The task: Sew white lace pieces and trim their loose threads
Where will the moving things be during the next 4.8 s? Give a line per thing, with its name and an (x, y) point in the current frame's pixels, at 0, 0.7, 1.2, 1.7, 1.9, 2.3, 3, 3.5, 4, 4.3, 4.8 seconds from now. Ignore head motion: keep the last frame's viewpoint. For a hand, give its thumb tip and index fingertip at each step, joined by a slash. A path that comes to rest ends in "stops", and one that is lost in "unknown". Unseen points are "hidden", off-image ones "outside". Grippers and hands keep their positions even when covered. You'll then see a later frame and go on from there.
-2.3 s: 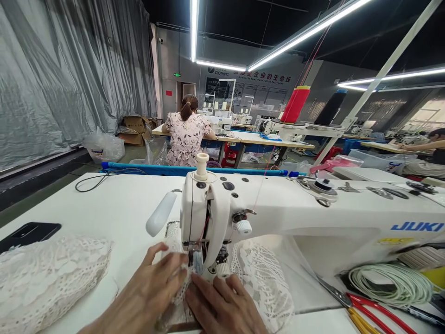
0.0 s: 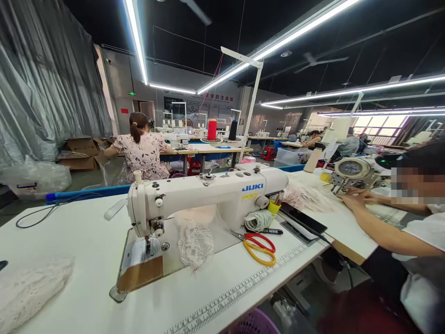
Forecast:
white lace piece with sheer mesh: (195, 243) (198, 278) outside outside outside outside outside outside hidden hidden hidden

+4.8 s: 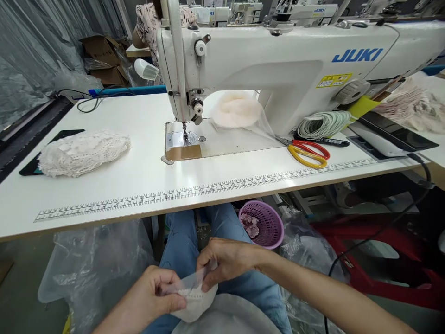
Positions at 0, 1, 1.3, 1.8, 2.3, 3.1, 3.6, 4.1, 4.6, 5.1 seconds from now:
white lace piece with sheer mesh: (194, 297) (194, 297) (188, 300) (187, 295) (180, 288) (181, 279) (184, 296) (187, 302) (184, 303) (190, 298)
left hand: (195, 299)/(180, 307) (185, 301)/(180, 318) (182, 300)/(177, 316) (175, 297)/(172, 310) (175, 279)/(170, 287) (173, 279)/(168, 251) (187, 296)/(176, 314) (185, 306)/(176, 321) (180, 303)/(182, 319) (188, 300)/(186, 313)
right hand: (202, 297)/(200, 289) (210, 286)/(205, 286) (205, 289)/(200, 287) (199, 270)/(200, 280) (194, 255)/(189, 251) (185, 278)/(187, 280) (195, 308)/(189, 292) (196, 304)/(192, 297) (195, 304)/(194, 294) (194, 299)/(193, 294)

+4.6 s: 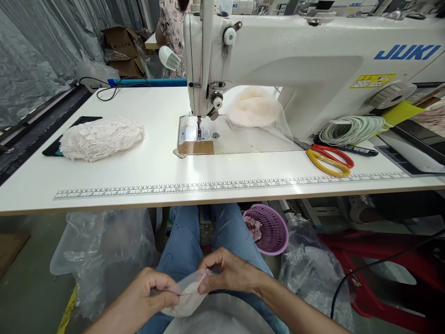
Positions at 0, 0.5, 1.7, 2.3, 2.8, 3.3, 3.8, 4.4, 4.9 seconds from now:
left hand: (182, 295)/(182, 311) (190, 294)/(187, 306) (193, 285)/(179, 299) (196, 285)/(184, 298) (196, 284)/(181, 302) (195, 284)/(182, 302) (196, 285)/(182, 303) (198, 292)/(184, 309) (199, 294)/(184, 303)
right hand: (198, 299)/(196, 289) (198, 294)/(196, 288) (191, 293)/(198, 286) (194, 290)/(197, 284) (194, 292)/(197, 284) (201, 285)/(198, 284) stops

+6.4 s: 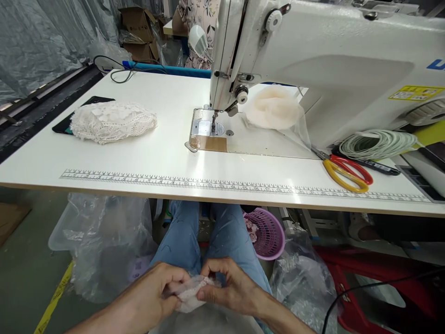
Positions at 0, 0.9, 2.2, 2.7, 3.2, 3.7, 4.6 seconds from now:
white lace piece with sheer mesh: (190, 293) (195, 298) (198, 305) (199, 304) (200, 306) (199, 298) (200, 296)
left hand: (184, 301)/(187, 306) (195, 293)/(175, 301) (204, 297)/(189, 302) (206, 296)/(191, 304) (205, 295)/(188, 303) (209, 290)/(195, 303) (209, 284)/(198, 298)
right hand: (195, 298)/(204, 293) (196, 307)/(202, 290) (199, 299)/(207, 296) (205, 316)/(208, 296) (206, 301)/(208, 295) stops

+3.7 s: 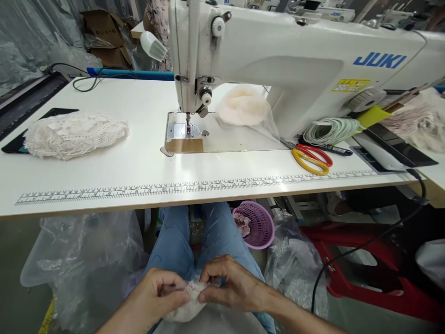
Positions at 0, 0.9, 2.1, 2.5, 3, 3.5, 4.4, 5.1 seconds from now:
white lace piece with sheer mesh: (188, 302) (188, 301) (186, 289) (186, 287) (186, 291) (186, 292) (185, 299) (180, 298)
left hand: (196, 292)/(186, 308) (196, 286)/(189, 302) (182, 296)/(182, 298) (180, 289)/(182, 292) (178, 292)/(182, 292) (169, 299)/(185, 287) (184, 310)/(178, 315) (179, 305)/(173, 309)
right hand: (196, 303)/(199, 297) (193, 302)/(196, 295) (195, 291)/(200, 282) (201, 288)/(203, 276) (209, 278)/(213, 270) (208, 282)/(211, 273) (189, 303)/(195, 294) (186, 303)/(191, 294)

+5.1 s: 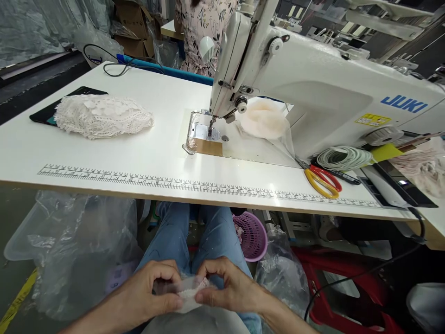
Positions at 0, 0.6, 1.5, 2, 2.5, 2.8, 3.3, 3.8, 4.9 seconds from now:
white lace piece with sheer mesh: (187, 295) (186, 296) (192, 297) (200, 300) (208, 302) (214, 304) (216, 300) (216, 291) (211, 302)
red and yellow scissors: (319, 179) (319, 179) (319, 179) (319, 179) (319, 179) (323, 185) (333, 185) (325, 280) (249, 309)
left hand: (185, 302)/(178, 306) (187, 293)/(178, 303) (198, 291)/(186, 299) unknown
right hand: (195, 301)/(197, 293) (195, 298)/(195, 290) (198, 296)/(200, 288) (207, 292)/(205, 288) (333, 181)/(330, 180) (332, 193)/(331, 186) (330, 188)/(337, 188) (312, 283)/(303, 252) outside/(247, 298)

